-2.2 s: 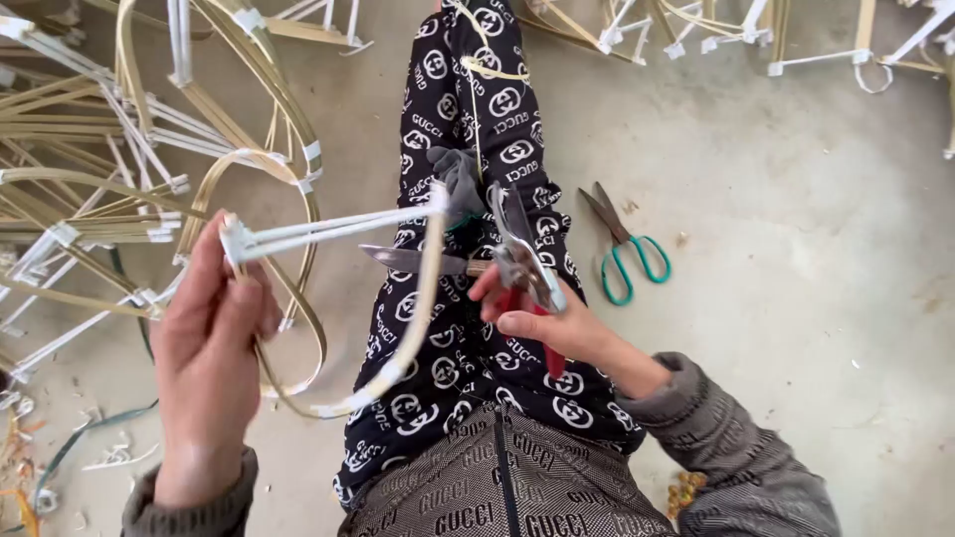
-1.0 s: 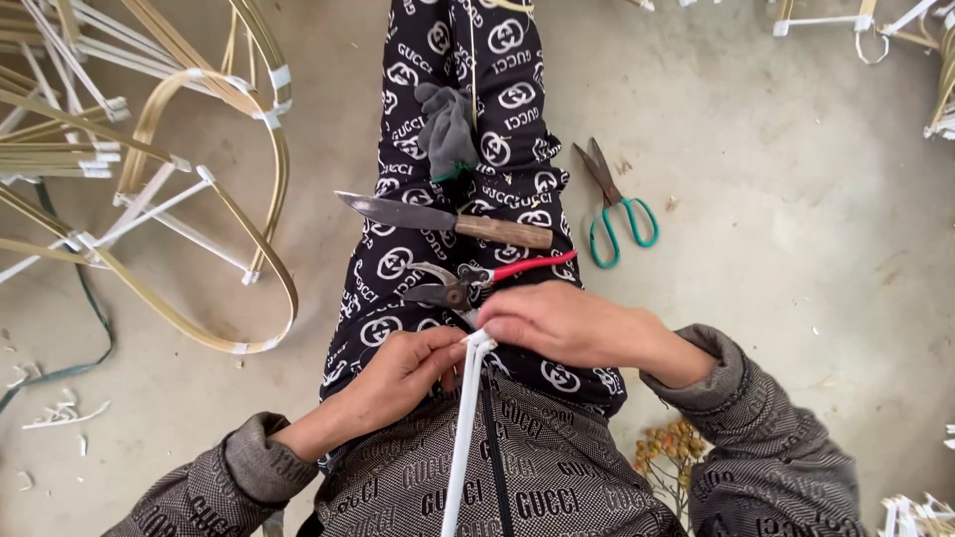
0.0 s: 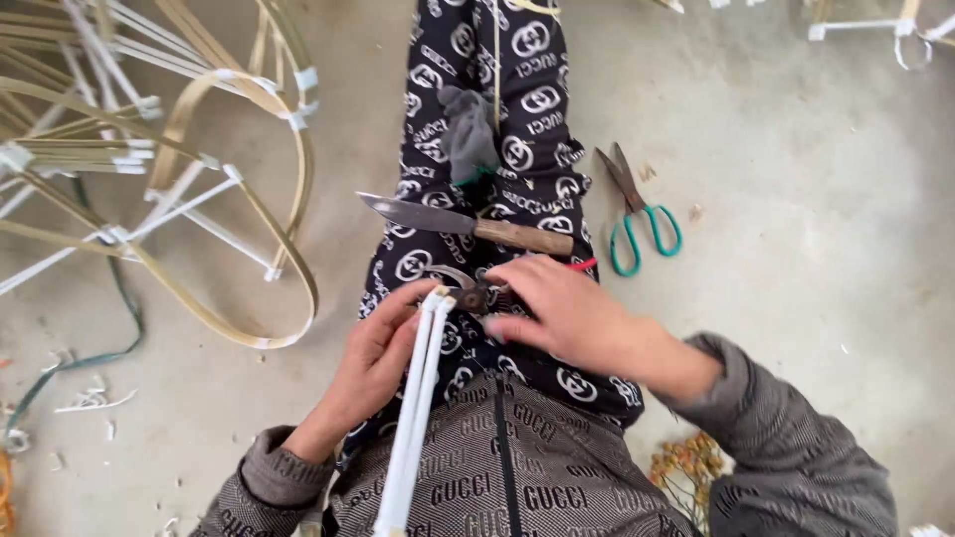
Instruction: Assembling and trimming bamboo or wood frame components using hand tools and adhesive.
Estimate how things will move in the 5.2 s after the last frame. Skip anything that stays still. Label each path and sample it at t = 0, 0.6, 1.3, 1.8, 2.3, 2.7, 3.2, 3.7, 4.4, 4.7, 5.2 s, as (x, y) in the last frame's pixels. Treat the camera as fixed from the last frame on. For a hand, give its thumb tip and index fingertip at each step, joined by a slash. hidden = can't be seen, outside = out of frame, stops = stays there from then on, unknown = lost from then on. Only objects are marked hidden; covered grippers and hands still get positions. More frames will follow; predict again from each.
U-shaped bamboo frame with white crossbars: (415, 418) (403, 411) (396, 408) (428, 231) (524, 239) (438, 179) (564, 102) hidden hidden hidden hidden
U-shaped bamboo frame with white crossbars: (224, 261) (224, 261) (224, 261) (224, 261) (224, 261) (224, 261) (224, 261) (192, 276) (220, 344) (347, 429) (394, 389)
red-handled pruning shears: (489, 295) (515, 305) (507, 274) (468, 330) (468, 330) (468, 330) (468, 330) (468, 330) (459, 340) (527, 269) (559, 247)
left hand: (422, 322)/(439, 286) (421, 317)/(438, 282) (420, 319)/(444, 286) (351, 290)/(288, 152) (448, 429)/(475, 398) (363, 266)/(365, 215) (406, 349)/(443, 321) (271, 220)/(238, 209) (33, 262)/(20, 232) (358, 268)/(375, 231) (346, 258)/(362, 231)
right hand: (493, 331)/(493, 276) (534, 340)/(518, 273) (508, 293)/(520, 271) (510, 237)/(496, 207) (506, 227)/(495, 198) (546, 265)/(550, 217) (542, 243)/(558, 216) (741, 55)/outside (486, 372)/(468, 280) (527, 310)/(504, 221) (530, 278)/(535, 194)

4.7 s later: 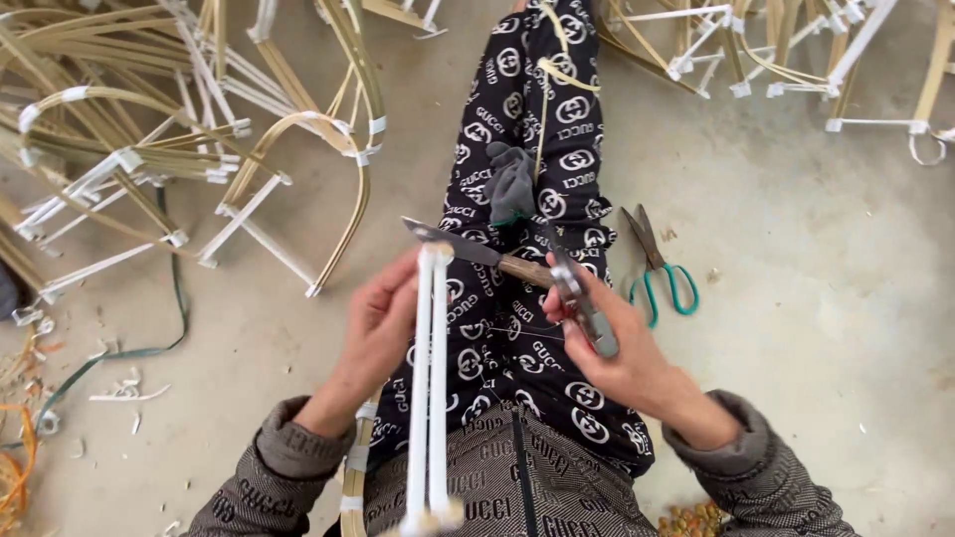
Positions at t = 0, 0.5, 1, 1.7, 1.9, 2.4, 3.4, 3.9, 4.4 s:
U-shaped bamboo frame with white crossbars: (410, 403) (448, 379) (514, 385) (502, 413) (396, 281) (443, 218) (280, 333) (285, 303) (306, 310)
red-handled pruning shears: (575, 295) (604, 279) (562, 271) (557, 294) (567, 267) (509, 333) stops
green-handled scissors: (655, 264) (655, 264) (655, 264) (655, 264) (655, 264) (655, 264) (641, 266) (666, 284) (548, 386)
left hand: (424, 280)/(442, 251) (415, 270)/(431, 249) (492, 298)/(504, 245) (483, 296)/(499, 272) (344, 179)/(354, 152) (313, 147)/(308, 113) (196, 145)/(171, 116) (231, 123)/(213, 88) (221, 126)/(209, 81)
right hand: (568, 336)/(557, 254) (574, 307)/(587, 233) (518, 294)/(524, 238) (570, 317)/(568, 242) (562, 295)/(599, 220) (541, 338)/(528, 312) (629, 266)/(658, 256) (652, 317)/(654, 308) (558, 446)/(564, 354)

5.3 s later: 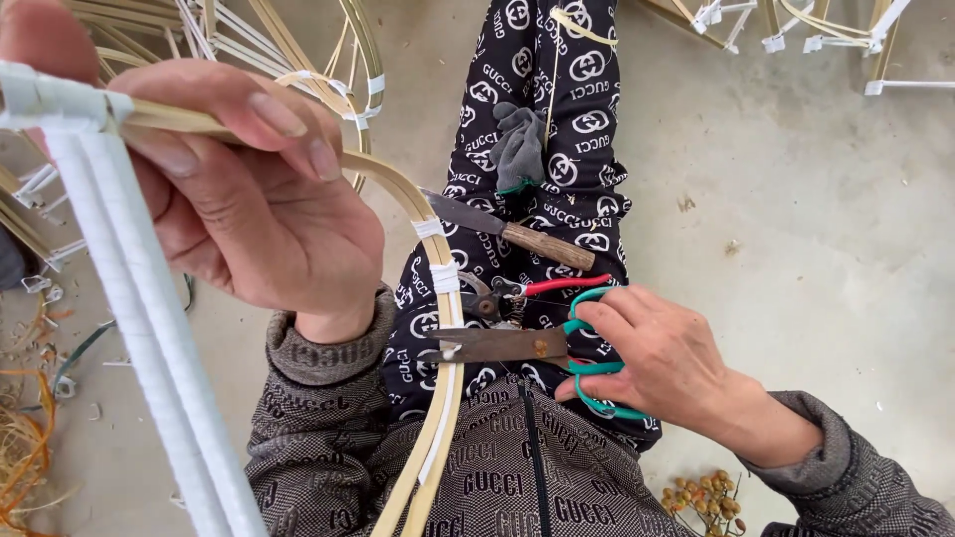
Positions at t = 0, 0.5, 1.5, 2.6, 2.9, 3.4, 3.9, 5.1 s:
U-shaped bamboo frame with white crossbars: (291, 313) (288, 322) (301, 344) (338, 333) (373, 250) (552, 269) (526, 285) (519, 352)
green-handled scissors: (549, 348) (574, 338) (530, 345) (685, 240) stops
knife with wooden handle: (501, 228) (501, 228) (501, 228) (485, 200) (577, 152) (607, 329) (612, 396) (595, 383)
left hand: (177, 163)/(184, 109) (174, 156)/(218, 121) (185, 183)/(202, 139) (459, 354)/(469, 302) (420, 287)/(417, 236) (484, 286)/(494, 247) (473, 313)/(493, 298) (452, 334)/(469, 320)
right hand: (562, 395)/(584, 309) (588, 396)/(598, 318) (549, 381)/(562, 312) (461, 201)/(471, 170) (564, 174)/(557, 132) (537, 281)/(518, 251) (513, 351)/(506, 284) (500, 345)/(473, 301)

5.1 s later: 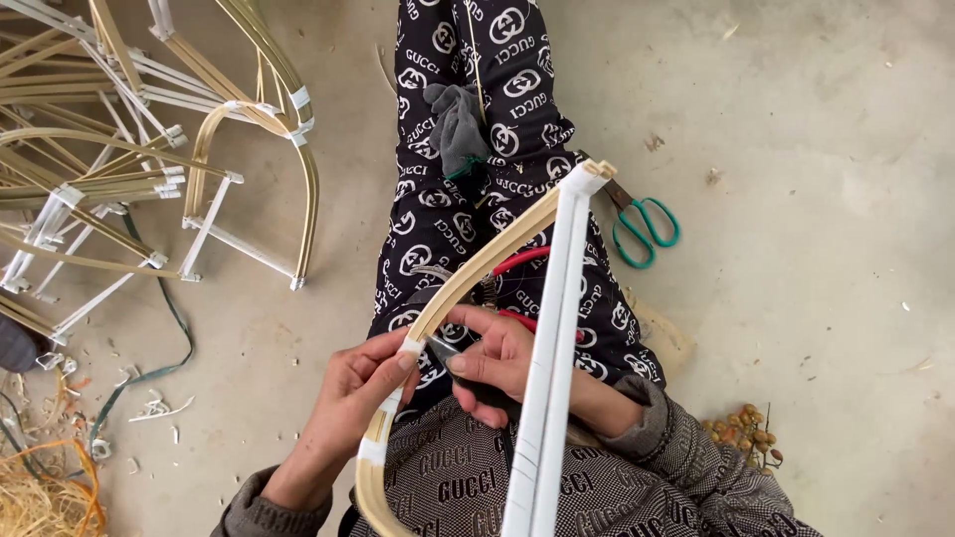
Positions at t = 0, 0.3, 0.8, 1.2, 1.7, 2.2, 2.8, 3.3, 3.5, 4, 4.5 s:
U-shaped bamboo frame with white crossbars: (485, 358) (461, 324) (468, 325) (438, 312) (463, 327) (474, 333) (456, 341) (485, 337) (481, 337) (448, 337) (490, 364)
knife with wooden handle: (515, 407) (528, 413) (535, 411) (565, 405) (537, 416) (470, 384) (460, 345) (465, 349) (472, 386) (582, 408) (507, 406)
left hand: (411, 357)/(431, 336) (416, 355)/(438, 338) (411, 355)/(429, 334) (398, 360)/(419, 338) (414, 342)/(437, 326) (411, 357)/(430, 340) (408, 370)/(431, 351) (419, 340)/(440, 333) (419, 335)/(439, 334) (401, 359)/(420, 360) (415, 353)/(438, 349)
right hand: (453, 362)/(426, 319) (459, 361)/(445, 315) (447, 363)/(428, 332) (486, 335)/(456, 311) (444, 364)/(433, 325) (441, 380)/(430, 342) (450, 360)/(451, 333) (454, 354)/(452, 318) (447, 366)/(445, 319) (498, 302)/(488, 267) (455, 361)/(440, 342)

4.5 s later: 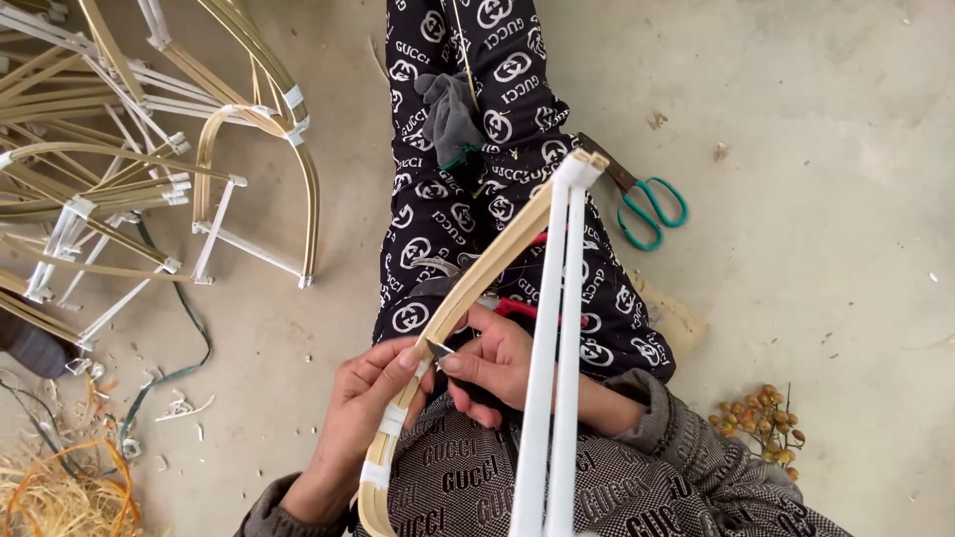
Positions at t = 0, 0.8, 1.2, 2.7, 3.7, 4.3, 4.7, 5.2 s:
U-shaped bamboo frame with white crossbars: (485, 358) (491, 365) (491, 345) (469, 342) (479, 364) (460, 378) (434, 383) (447, 386)
knife with wooden handle: (500, 403) (499, 405) (498, 399) (461, 368) (564, 369) (568, 399) (582, 397) (586, 394)
left hand: (408, 351)/(433, 346) (411, 366)/(435, 362) (412, 357)/(437, 353) (414, 351)/(445, 343) (393, 380)/(417, 371) (423, 342)/(447, 315) (415, 347)/(443, 325) (417, 341)/(444, 333)
right hand: (447, 359)/(433, 339) (448, 367)/(432, 344) (444, 364)/(425, 320) (451, 375)/(471, 350) (476, 303)/(464, 282) (469, 314)/(459, 269) (487, 304)/(463, 262) (492, 307)/(479, 273)

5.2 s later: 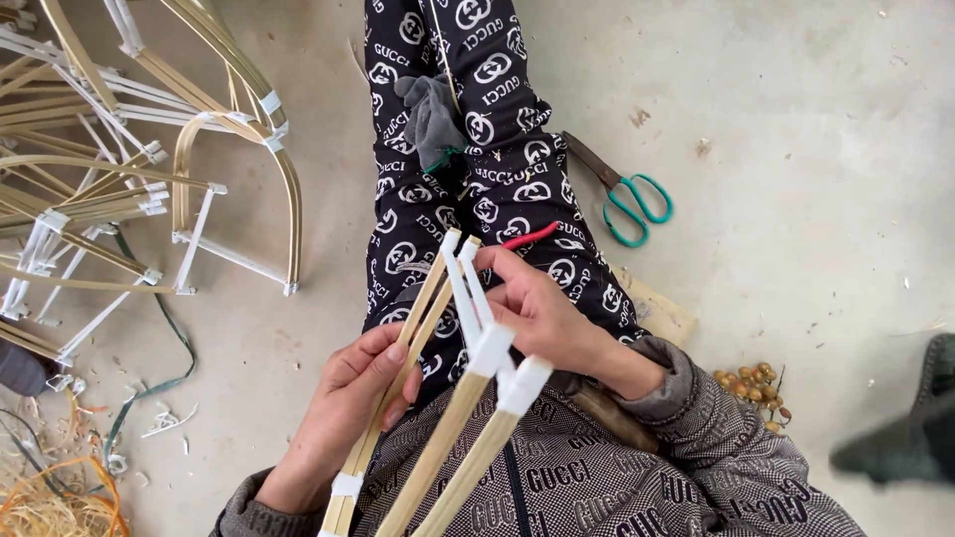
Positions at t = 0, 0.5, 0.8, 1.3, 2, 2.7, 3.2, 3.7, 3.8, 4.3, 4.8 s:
U-shaped bamboo frame with white crossbars: (433, 388) (440, 432) (460, 424) (472, 425) (449, 428) (311, 315) (154, 207) (269, 214) (274, 220) (341, 138) hidden
U-shaped bamboo frame with white crossbars: (239, 201) (239, 201) (239, 201) (239, 201) (239, 201) (239, 201) (239, 201) (239, 201) (239, 201) (239, 201) (275, 243)
knife with wooden handle: (571, 388) (558, 417) (520, 408) (521, 410) (490, 353) (434, 220) (453, 220) (463, 233) (458, 235) (462, 221) (462, 221)
left hand: (401, 344)/(428, 335) (392, 398)/(424, 388) (400, 380)/(429, 365) (402, 386)/(433, 370) (381, 403)/(418, 387) (350, 318)/(373, 307) (93, 300)/(85, 252) (216, 474)/(152, 386) (240, 468)/(173, 391) (161, 319)/(131, 265) (304, 250)/(281, 230)
right hand: (474, 306)/(461, 272) (476, 346)/(466, 337) (446, 371)/(434, 345) (458, 377)/(446, 326) (447, 385)/(442, 329) (410, 259)/(371, 216) (380, 256)/(322, 205) (350, 229)/(327, 197) (347, 232)/(324, 203) (438, 175)/(421, 164) (454, 169)/(438, 145)

